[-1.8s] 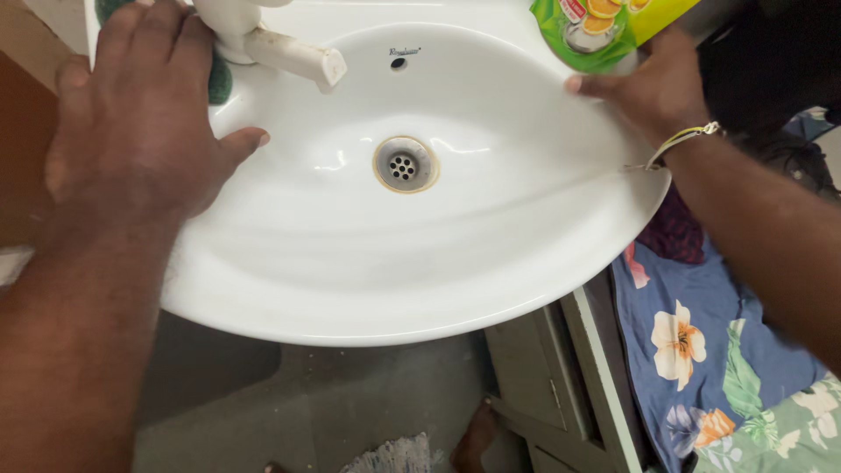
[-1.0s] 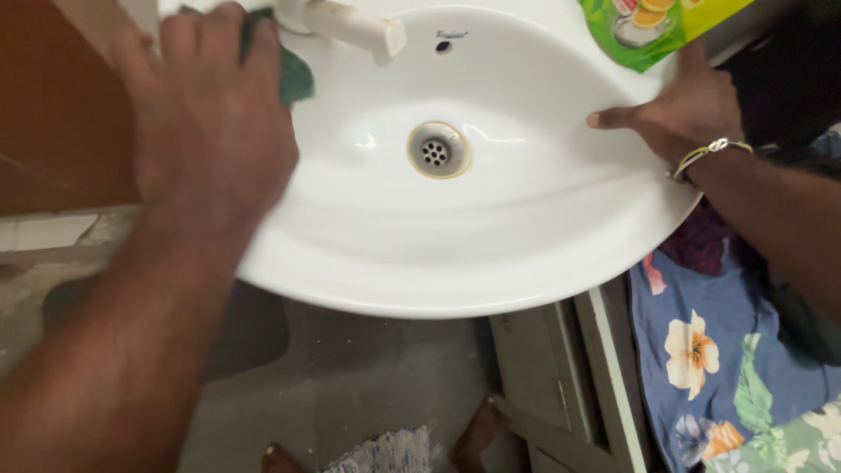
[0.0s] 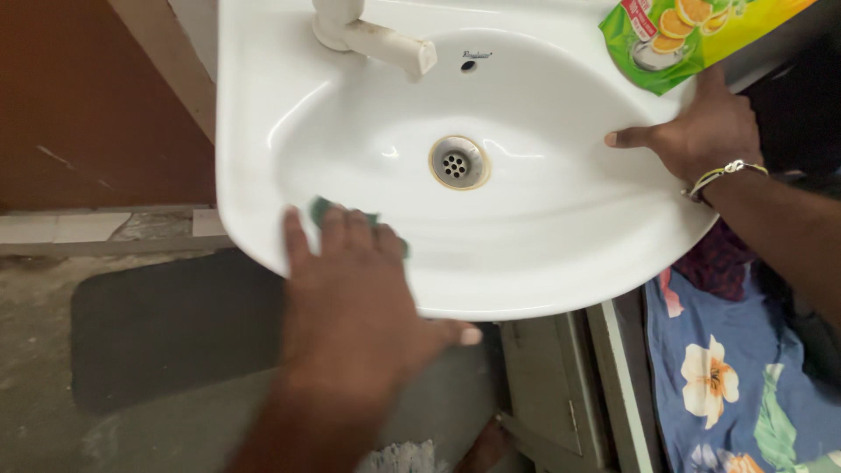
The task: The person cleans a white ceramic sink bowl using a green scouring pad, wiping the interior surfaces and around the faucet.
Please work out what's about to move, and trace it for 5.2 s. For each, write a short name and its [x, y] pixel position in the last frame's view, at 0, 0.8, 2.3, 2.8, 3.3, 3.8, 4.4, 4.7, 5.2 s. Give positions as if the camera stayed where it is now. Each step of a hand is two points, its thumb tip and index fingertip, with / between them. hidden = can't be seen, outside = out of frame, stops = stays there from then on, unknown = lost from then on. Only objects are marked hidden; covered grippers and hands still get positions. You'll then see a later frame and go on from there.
green scouring pad: [357, 230] [489, 222] [220, 92] [251, 20] [259, 7] [304, 184] [501, 215] [507, 204] [316, 213]
left hand: [472, 330]/[380, 221] [577, 290]/[498, 217] [338, 196]/[247, 84] [319, 155]/[277, 9] [308, 146]/outside [402, 243]/[308, 157] [582, 273]/[507, 224] [575, 239]/[516, 205] [386, 277]/[329, 231]
right hand: [612, 148]/[693, 62] [602, 160]/[682, 85] [603, 148]/[687, 68] [597, 151]/[682, 74] [599, 151]/[686, 76] [606, 149]/[689, 71] stops

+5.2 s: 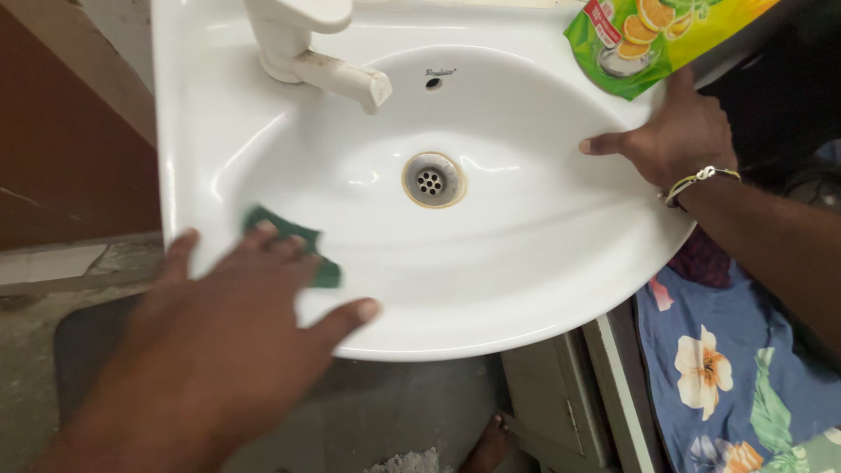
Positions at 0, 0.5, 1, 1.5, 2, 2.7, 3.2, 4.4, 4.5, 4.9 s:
green scouring pad: [292, 246] [230, 104] [236, 104] [443, 234] [380, 143] [457, 29] [418, 152] [237, 96] [236, 71] [248, 90]
left hand: [366, 308]/[308, 260] [346, 204]/[247, 109] [354, 213]/[258, 102] [545, 273]/[463, 253] [452, 224]/[400, 153] [482, 139]/[471, 30] [475, 229]/[425, 171] [343, 201]/[221, 110] [330, 167]/[221, 68] [349, 204]/[238, 90]

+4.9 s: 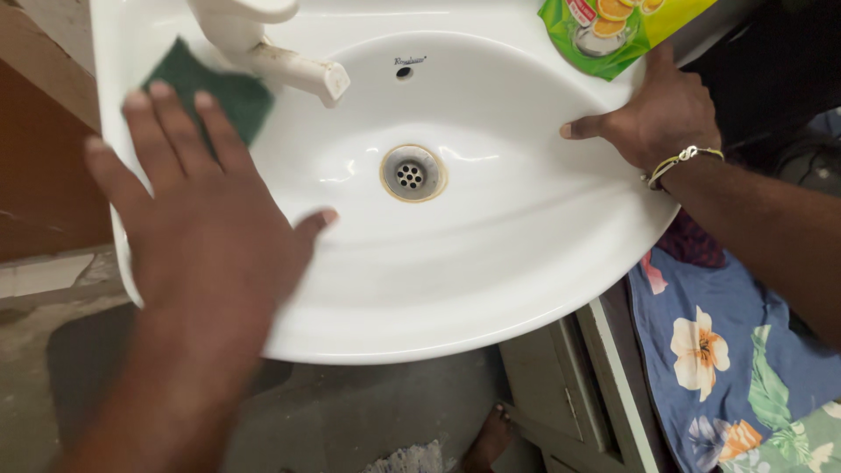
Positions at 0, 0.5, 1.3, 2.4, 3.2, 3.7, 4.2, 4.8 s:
green scouring pad: [208, 95] [355, 257] [466, 202] [220, 208] [231, 139] [253, 165] [256, 162] [257, 191]
left hand: [322, 206]/[199, 95] [437, 313]/[357, 271] [513, 246]/[456, 199] [310, 282]/[199, 209] [229, 194]/[225, 124] [226, 190]/[257, 158] [226, 190]/[266, 159] [228, 184]/[247, 153]
right hand: [569, 140]/[642, 50] [567, 144]/[640, 51] [564, 151]/[637, 59] [566, 145]/[643, 48] [564, 144]/[639, 49] [575, 140]/[635, 59] [473, 260]/[477, 192] [257, 291]/[270, 224]

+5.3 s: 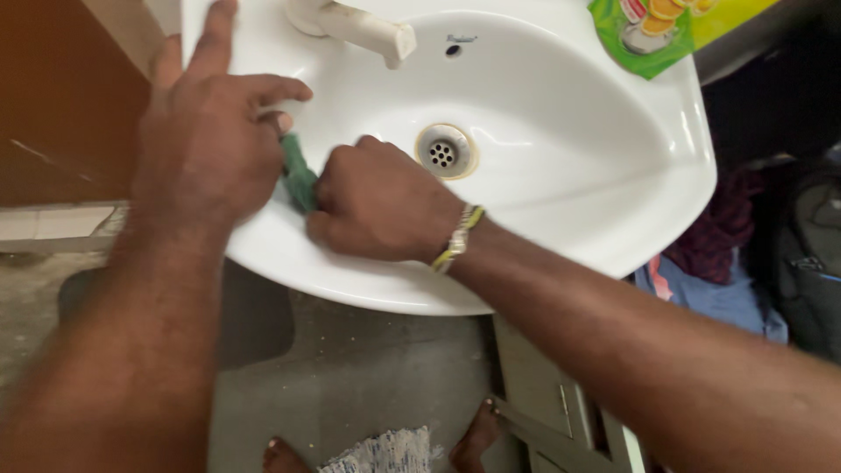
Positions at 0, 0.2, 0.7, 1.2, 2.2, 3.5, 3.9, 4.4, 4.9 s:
green scouring pad: [300, 175] [414, 222] [516, 191] [480, 157] [462, 58] [480, 250] [368, 232] [318, 170] [347, 226]
left hand: [289, 124]/[301, 89] [288, 112]/outside [306, 101]/outside [297, 111]/[185, 3] [292, 113]/[171, 12] [293, 115]/[172, 12] [293, 107]/[174, 4] stops
right hand: [323, 220]/[346, 227] [424, 235]/[486, 263] [540, 183]/[524, 177] [487, 184]/[485, 161] [469, 102]/[469, 53] [487, 254]/[493, 255] [391, 289]/[357, 250] [289, 230]/[315, 178] [343, 266]/[366, 254]

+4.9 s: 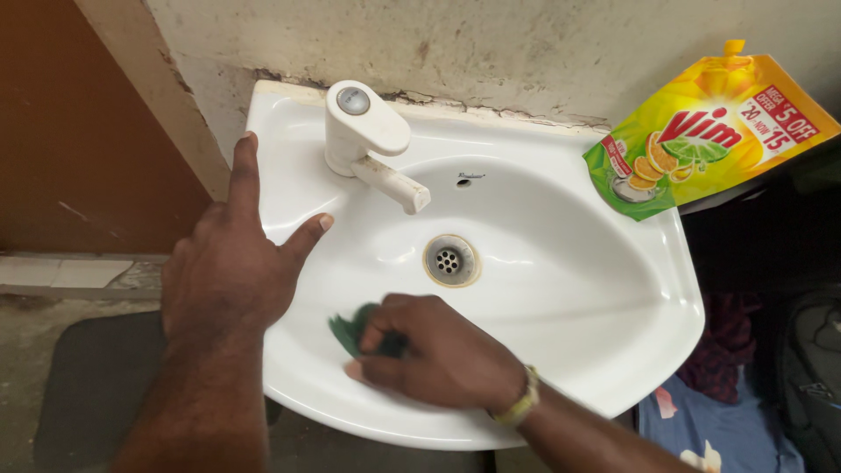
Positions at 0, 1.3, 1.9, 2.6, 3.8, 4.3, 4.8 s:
green scouring pad: [364, 332] [370, 350] [599, 339] [360, 328] [468, 334] [521, 260] [369, 362]
right hand: [357, 374]/[378, 359] [375, 357]/[362, 331] [619, 358]/[590, 325] [335, 389]/[363, 305] [454, 373]/[467, 319] [484, 310]/[523, 245] [348, 420]/[395, 387]

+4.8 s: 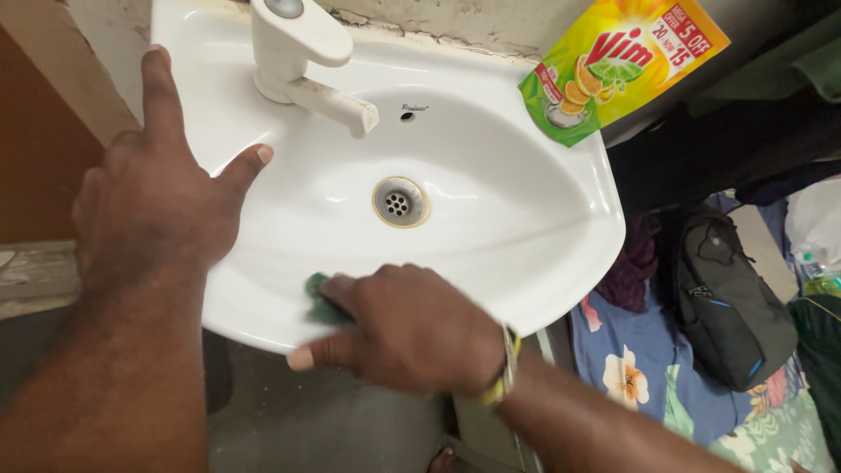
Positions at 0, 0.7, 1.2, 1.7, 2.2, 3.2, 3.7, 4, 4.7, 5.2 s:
green scouring pad: [330, 298] [454, 126] [332, 132] [484, 147] [436, 106] [439, 122] [448, 119] [395, 97] [484, 108] [419, 142]
right hand: [314, 353]/[358, 323] [477, 108]/[463, 119] [362, 86]/[340, 105] [532, 124]/[511, 147] [533, 67]/[450, 113] [523, 66]/[451, 127] [466, 107]/[457, 115] [402, 88]/[403, 101] [486, 102]/[482, 109] [424, 139]/[427, 148]

